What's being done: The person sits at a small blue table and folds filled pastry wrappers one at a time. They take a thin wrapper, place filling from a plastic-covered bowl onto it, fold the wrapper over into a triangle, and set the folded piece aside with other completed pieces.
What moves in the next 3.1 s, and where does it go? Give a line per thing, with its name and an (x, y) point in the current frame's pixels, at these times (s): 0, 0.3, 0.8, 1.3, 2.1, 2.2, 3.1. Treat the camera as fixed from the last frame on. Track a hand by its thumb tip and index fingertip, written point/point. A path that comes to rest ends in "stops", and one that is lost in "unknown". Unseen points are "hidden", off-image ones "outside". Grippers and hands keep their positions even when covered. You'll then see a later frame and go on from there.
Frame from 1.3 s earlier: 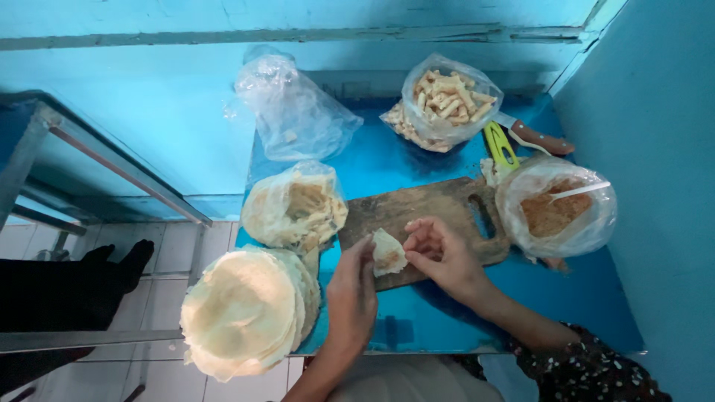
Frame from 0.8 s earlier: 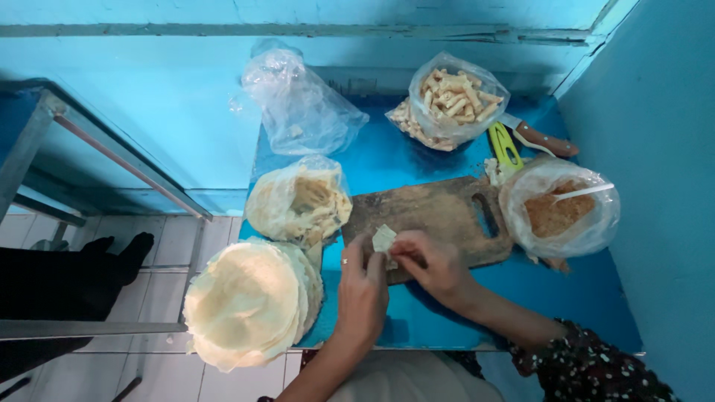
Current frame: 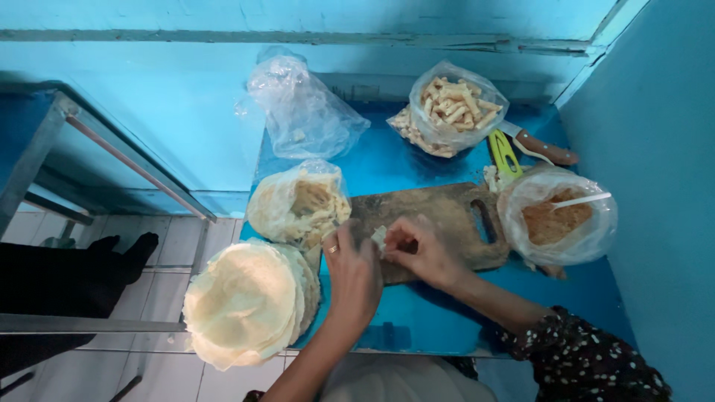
left hand: (373, 257)/(373, 247) (375, 265)/(375, 251) (380, 258)/(377, 251) (379, 262)/(378, 255) (374, 247)/(376, 233) (371, 249)/(373, 233) (356, 248)/(361, 218)
right hand: (388, 256)/(392, 242) (390, 257)/(392, 245) (393, 255)/(397, 236) (391, 253)/(395, 238) (398, 248)/(393, 234) (396, 244)/(393, 232) (401, 223)/(394, 210)

